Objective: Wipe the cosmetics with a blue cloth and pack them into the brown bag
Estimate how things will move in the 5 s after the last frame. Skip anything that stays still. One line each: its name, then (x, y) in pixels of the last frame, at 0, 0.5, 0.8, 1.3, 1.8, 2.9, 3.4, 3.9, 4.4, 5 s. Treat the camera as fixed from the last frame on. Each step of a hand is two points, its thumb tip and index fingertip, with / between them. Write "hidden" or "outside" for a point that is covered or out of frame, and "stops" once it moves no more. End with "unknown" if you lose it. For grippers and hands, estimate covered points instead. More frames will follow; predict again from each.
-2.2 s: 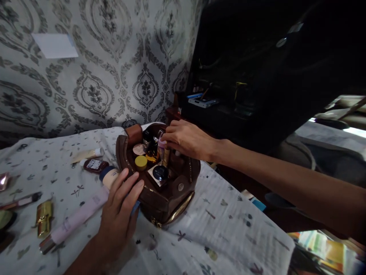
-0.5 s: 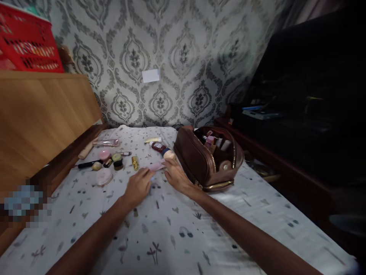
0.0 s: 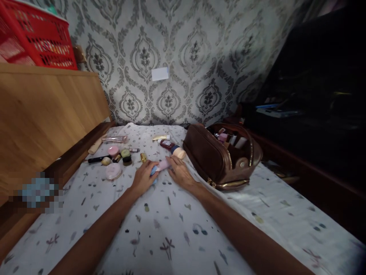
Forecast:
left hand: (157, 171)/(159, 165) (150, 163)/(151, 160) (149, 160)/(150, 161) (150, 161)/(152, 162) (152, 163)/(153, 164) (150, 162)/(152, 163) (148, 162)/(150, 158) (158, 160)/(160, 158) (154, 163)/(156, 161) (154, 164)/(156, 160)
right hand: (170, 169)/(165, 157) (167, 171)/(165, 163) (167, 173)/(165, 165) (168, 173)/(166, 167) (169, 175)/(167, 168) (167, 179)/(166, 172) (170, 174)/(169, 168) stops

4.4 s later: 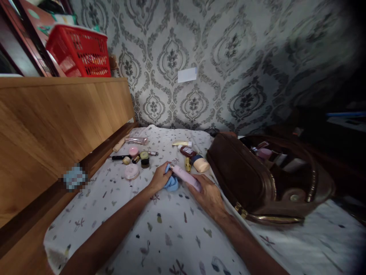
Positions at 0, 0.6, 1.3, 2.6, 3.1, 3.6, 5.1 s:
pale pink cosmetic tube: (185, 176) (185, 177) (184, 177) outside (318, 153) hidden (253, 151)
blue cloth: (171, 182) (172, 182) (171, 183) (255, 201) stops
left hand: (171, 171)/(174, 169) (171, 171)/(174, 167) (172, 172)/(174, 166) (259, 182)/(300, 180) (247, 182)/(284, 180) stops

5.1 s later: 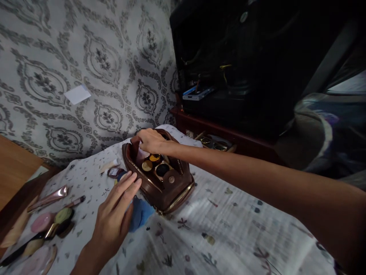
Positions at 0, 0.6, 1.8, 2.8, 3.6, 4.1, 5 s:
blue cloth: (140, 213) (140, 213) (140, 213) (140, 213) (140, 213) (140, 213) (98, 254)
left hand: (131, 198)/(142, 181) (131, 198)/(143, 181) (131, 197)/(143, 180) (132, 198)/(142, 181) (131, 198)/(141, 180) (131, 199)/(141, 179) (97, 244)/(99, 225)
right hand: (143, 147)/(137, 143) (147, 142)/(142, 141) (143, 136)/(139, 138) (139, 141)/(138, 143) (143, 138)/(142, 142) (141, 140)/(140, 140) (129, 135)/(133, 133)

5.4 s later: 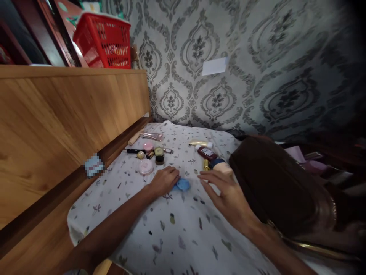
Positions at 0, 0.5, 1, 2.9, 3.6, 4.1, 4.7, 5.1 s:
blue cloth: (182, 184) (161, 164) (155, 161) (231, 166) (340, 227) stops
dark red bottle with white cap: (206, 153) (206, 153) (206, 153) (206, 154) (206, 155) (206, 157) (206, 167) (198, 173)
left hand: (179, 176)/(177, 178) (163, 161)/(161, 161) (152, 157)/(153, 156) (198, 154)/(207, 150) unknown
right hand: (203, 179)/(194, 179) (178, 189)/(173, 184) (180, 192)/(174, 191) (178, 192)/(177, 195) (172, 196)/(178, 196) unknown

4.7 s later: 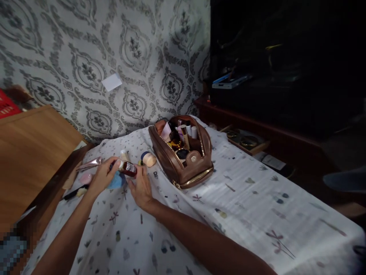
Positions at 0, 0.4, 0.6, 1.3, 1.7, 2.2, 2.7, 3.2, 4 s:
blue cloth: (116, 181) (116, 181) (116, 181) (117, 195) (123, 191) (125, 193) (135, 190) stops
dark red bottle with white cap: (129, 169) (128, 177) (125, 177) (130, 176) (130, 176) (127, 178) (129, 179) (153, 134) (171, 108)
left hand: (120, 162)/(121, 163) (127, 164)/(127, 172) (122, 167)/(127, 173) (126, 175)/(134, 173) (133, 181)/(134, 171) (121, 174)/(132, 176) (126, 173)/(134, 180) (135, 147)/(137, 145) (171, 133)/(169, 131)
right hand: (129, 180)/(132, 167) (126, 184)/(128, 172) (123, 184)/(126, 171) (124, 177)/(129, 173) (132, 169)/(137, 170) (133, 166)/(137, 163) (134, 177)/(133, 174) (158, 127)/(163, 124) (172, 102)/(171, 99)

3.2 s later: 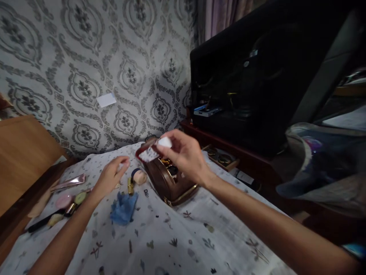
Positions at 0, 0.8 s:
dark red bottle with white cap: (152, 152) (163, 130)
left hand: (130, 163)/(131, 160) (163, 150)/(160, 148)
right hand: (157, 146)/(160, 144) (164, 125)/(164, 121)

